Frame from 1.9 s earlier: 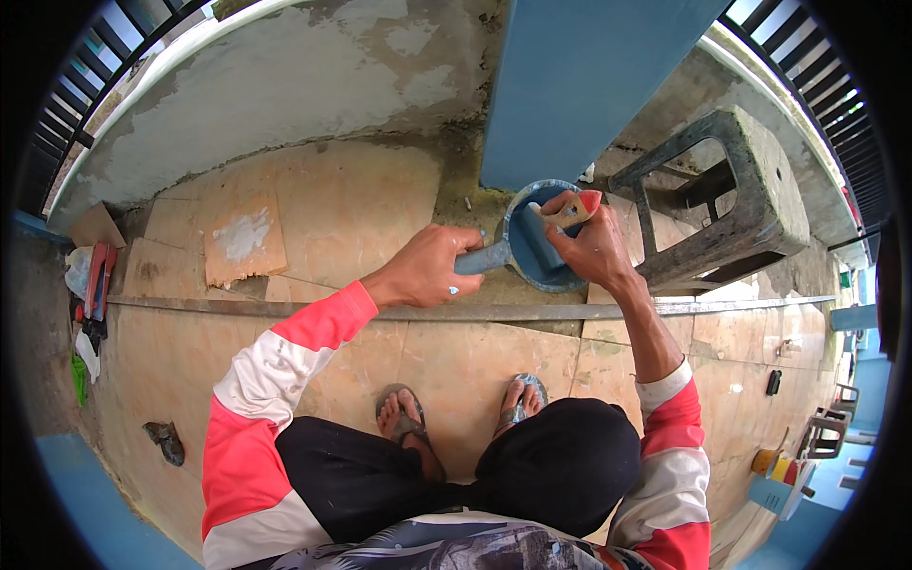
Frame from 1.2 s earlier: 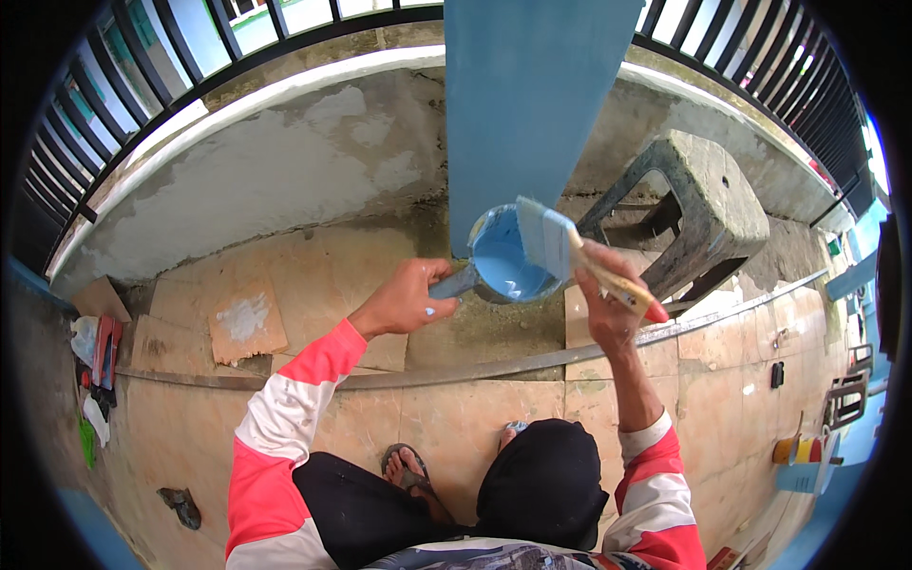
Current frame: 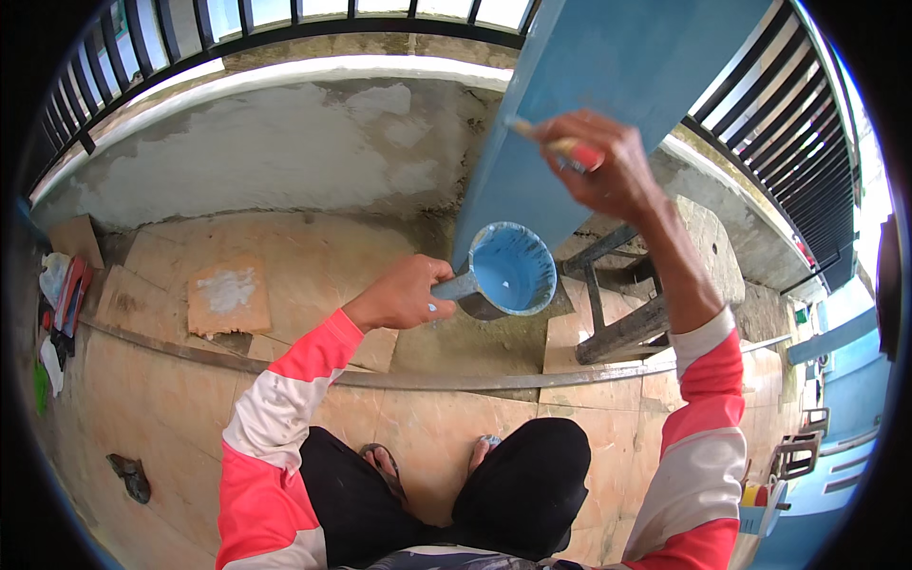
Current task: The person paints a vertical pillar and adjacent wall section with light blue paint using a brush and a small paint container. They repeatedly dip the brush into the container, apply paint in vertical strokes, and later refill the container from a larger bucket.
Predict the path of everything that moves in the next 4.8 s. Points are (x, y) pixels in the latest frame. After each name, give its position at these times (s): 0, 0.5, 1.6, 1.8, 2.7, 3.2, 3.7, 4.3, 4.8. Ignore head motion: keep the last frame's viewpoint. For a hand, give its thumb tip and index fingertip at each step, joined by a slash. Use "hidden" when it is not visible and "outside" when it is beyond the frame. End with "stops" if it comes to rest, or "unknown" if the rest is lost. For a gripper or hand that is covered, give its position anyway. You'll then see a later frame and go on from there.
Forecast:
blue plastic paint scoop with handle: (506, 272) (499, 284) (498, 288) (496, 290) (507, 305) (507, 307) (507, 311) stops
wooden paintbrush with red tip: (551, 141) (572, 112) (646, 65) (586, 187) (745, 120) (703, 144) (655, 196) (649, 194) (597, 232)
left hand: (447, 308)/(443, 296) (442, 318)/(437, 307) (437, 321)/(433, 308) (436, 323)/(433, 311) (443, 333)/(437, 321) (443, 336)/(438, 324) (443, 339)/(438, 327) stops
right hand: (562, 139)/(554, 124) (584, 108)/(579, 97) (653, 96)/(638, 73) (602, 189)/(590, 176) (717, 109)/(722, 100) (683, 144)/(688, 134) (645, 196)/(655, 190) (634, 192)/(645, 184) (598, 231)/(599, 227)

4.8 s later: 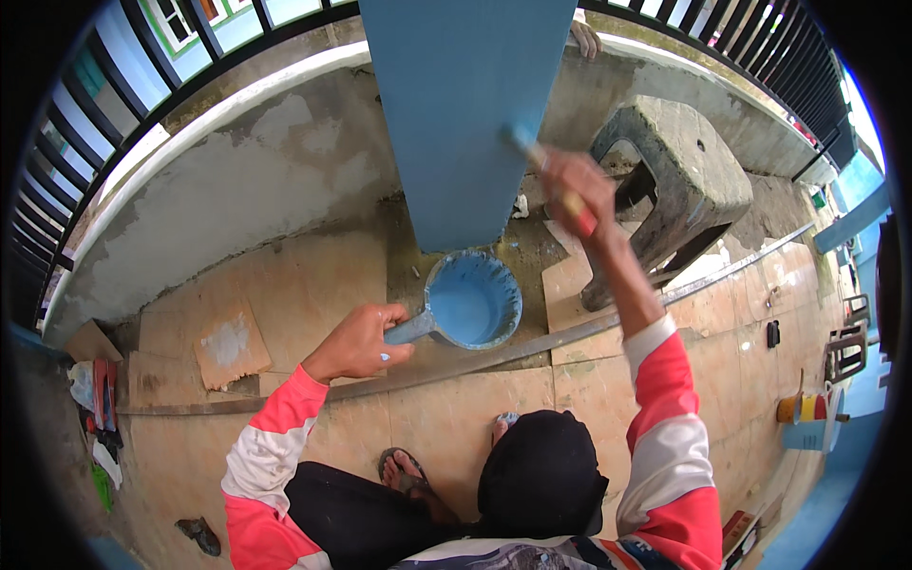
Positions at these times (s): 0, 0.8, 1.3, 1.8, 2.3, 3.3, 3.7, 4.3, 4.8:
blue plastic paint scoop with handle: (469, 302) (467, 310) (467, 323) (462, 335) (473, 329) (483, 319) (485, 321) (479, 322) (473, 326)
wooden paintbrush with red tip: (549, 174) (576, 83) (427, 28) (415, 214) (554, 12) outside outside (616, 44) (658, 15)
left hand: (407, 351)/(399, 337) (405, 357)/(399, 339) (405, 363)/(403, 345) (406, 371)/(401, 354) (411, 368)/(408, 349) (417, 358)/(415, 335) (418, 360)/(417, 336) (416, 363)/(416, 342) (412, 366)/(409, 345)
right hand: (551, 172)/(548, 167) (555, 84)/(550, 66) (440, 55)/(416, 35) (434, 209)/(410, 199) (559, 49)/(527, 27) outside (619, 30)/outside (608, 68)/(610, 53) (629, 23)/(643, 8)

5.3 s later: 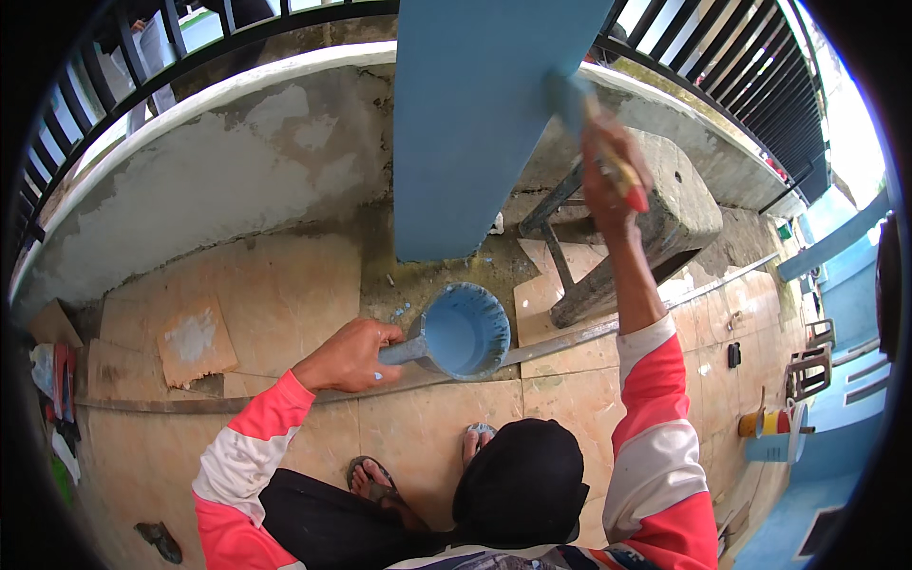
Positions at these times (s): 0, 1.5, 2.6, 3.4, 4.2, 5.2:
blue plastic paint scoop with handle: (460, 332) (446, 328) (595, 173) outside (163, 9) hidden
wooden paintbrush with red tip: (597, 134) (546, 215) hidden hidden outside hidden
left hand: (395, 370)/(392, 352) (380, 373)/(376, 361) (428, 327)/(399, 279) unknown
right hand: (585, 143)/(592, 135) (537, 223)/(546, 213) unknown

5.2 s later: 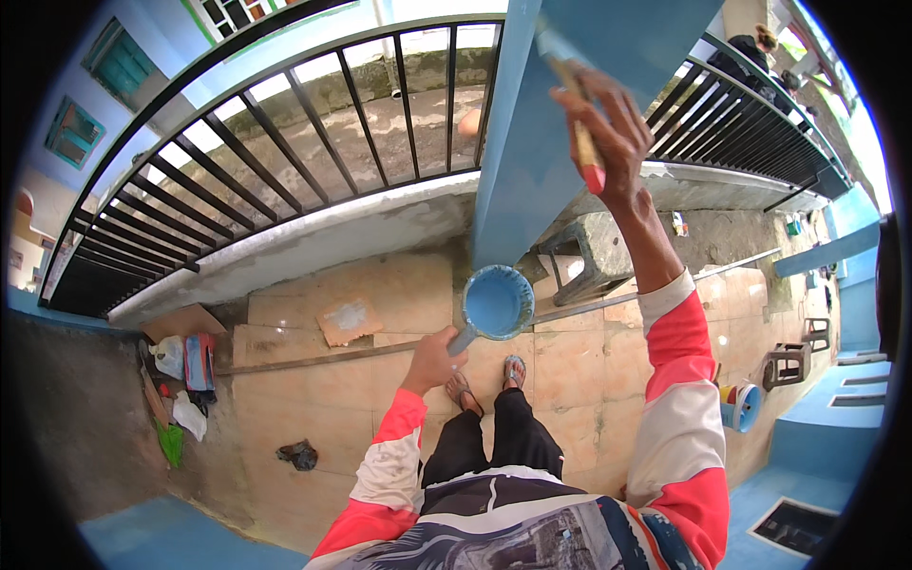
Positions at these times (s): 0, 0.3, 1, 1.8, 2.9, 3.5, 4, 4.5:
blue plastic paint scoop with handle: (496, 304) (495, 306) (493, 307) (492, 322) (495, 314) (528, 302) (551, 283) (547, 281)
wooden paintbrush with red tip: (573, 100) (529, 183) (550, 147) (581, 150) (601, 176) (582, 215) (691, 81) (650, 117)
left hand: (464, 349)/(456, 340) (466, 351)/(459, 341) (462, 355)/(455, 346) (464, 369)/(455, 362) (468, 363)/(459, 355) (501, 349)/(490, 342) (520, 336)/(510, 325) (520, 334)/(508, 325)
right hand: (564, 112)/(552, 96) (531, 195)/(519, 190) (544, 167)/(535, 156) (571, 174)/(562, 164) (607, 194)/(595, 185) (586, 222)/(575, 217) (676, 100)/(672, 85) (655, 133)/(644, 112)

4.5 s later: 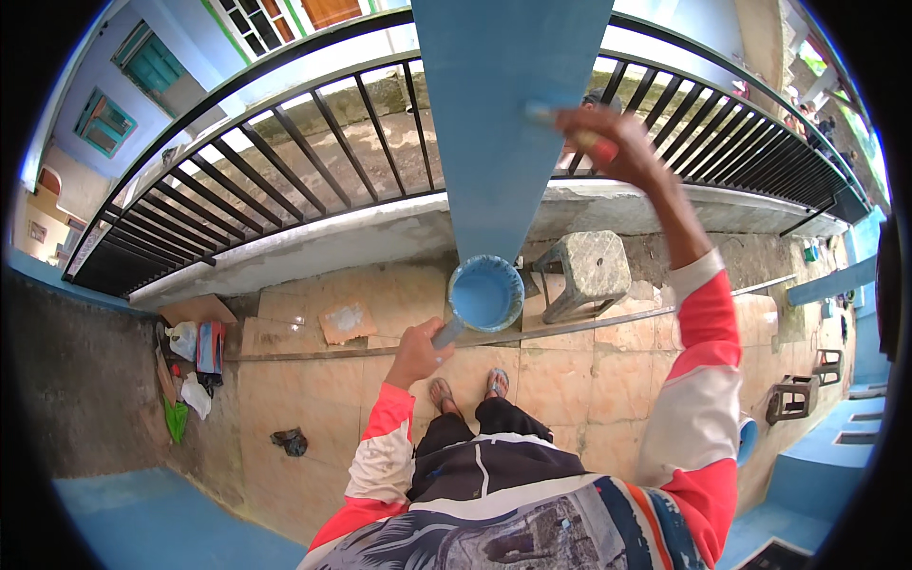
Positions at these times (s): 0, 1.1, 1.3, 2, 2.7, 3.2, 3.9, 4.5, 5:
blue plastic paint scoop with handle: (483, 296) (448, 336) (414, 386) (325, 534) (255, 506) (250, 419) (343, 440) (343, 426) (369, 424)
wooden paintbrush with red tip: (570, 130) (570, 290) (533, 345) (364, 534) (283, 518) (278, 452) (347, 474) (349, 470) (385, 470)
left hand: (452, 344)/(443, 335) (455, 390)/(447, 389) (436, 437)/(432, 434) (362, 554)/(368, 547) (298, 534)/(295, 524) (268, 472)/(276, 461) (332, 471)/(339, 469) (338, 464)/(348, 455) (328, 535)/(331, 534)
right hand: (579, 146)/(560, 126) (584, 267)/(573, 276) (523, 326)/(515, 322) (359, 549)/(367, 539) (284, 532)/(299, 520) (260, 456)/(283, 453) (333, 470)/(348, 471) (335, 471)/(352, 459) (369, 468)/(382, 471)

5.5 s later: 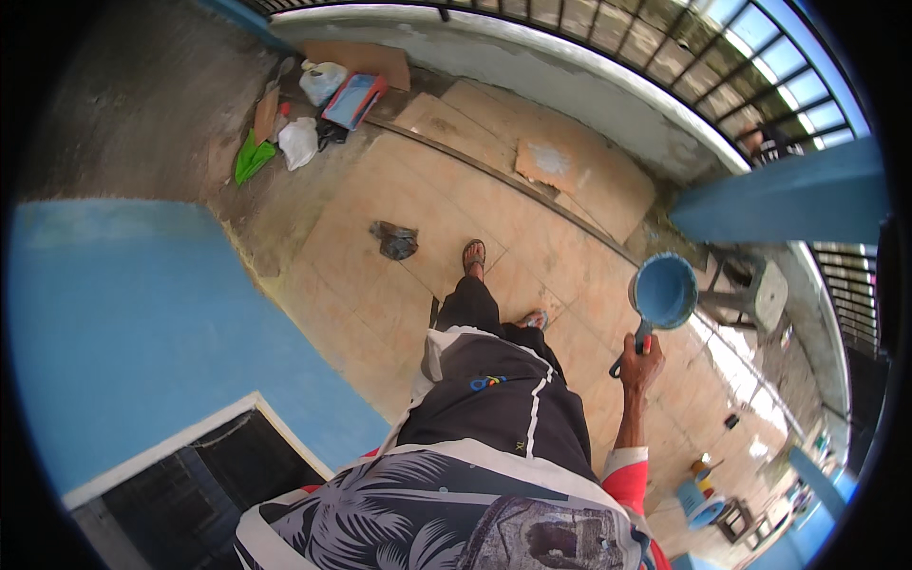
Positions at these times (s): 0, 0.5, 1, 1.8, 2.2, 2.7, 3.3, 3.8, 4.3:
blue plastic paint scoop with handle: (663, 294) (650, 228) (622, 142) (625, 125) (612, 139) (572, 167) (561, 216) (576, 193) (599, 147)
wooden paintbrush with red tip: (646, 345) (634, 280) (615, 193) (616, 171) (580, 174) (522, 179) (503, 216) (521, 188) (548, 130)
left hand: (416, 356)/(418, 353) (393, 329)/(396, 329) (377, 299)/(380, 299) (368, 306)/(373, 306) (365, 155)/(368, 156) (388, 151)/(387, 156) (435, 138)/(436, 142) (445, 111)/(446, 116) (554, 97)/(563, 105)
right hand: (633, 335)/(638, 346) (614, 265)/(619, 280) (594, 184)/(604, 200) (597, 161)/(608, 170) (569, 159)/(579, 170) (521, 163)/(527, 177) (508, 200)/(507, 214) (522, 172)/(520, 183) (553, 121)/(551, 128)

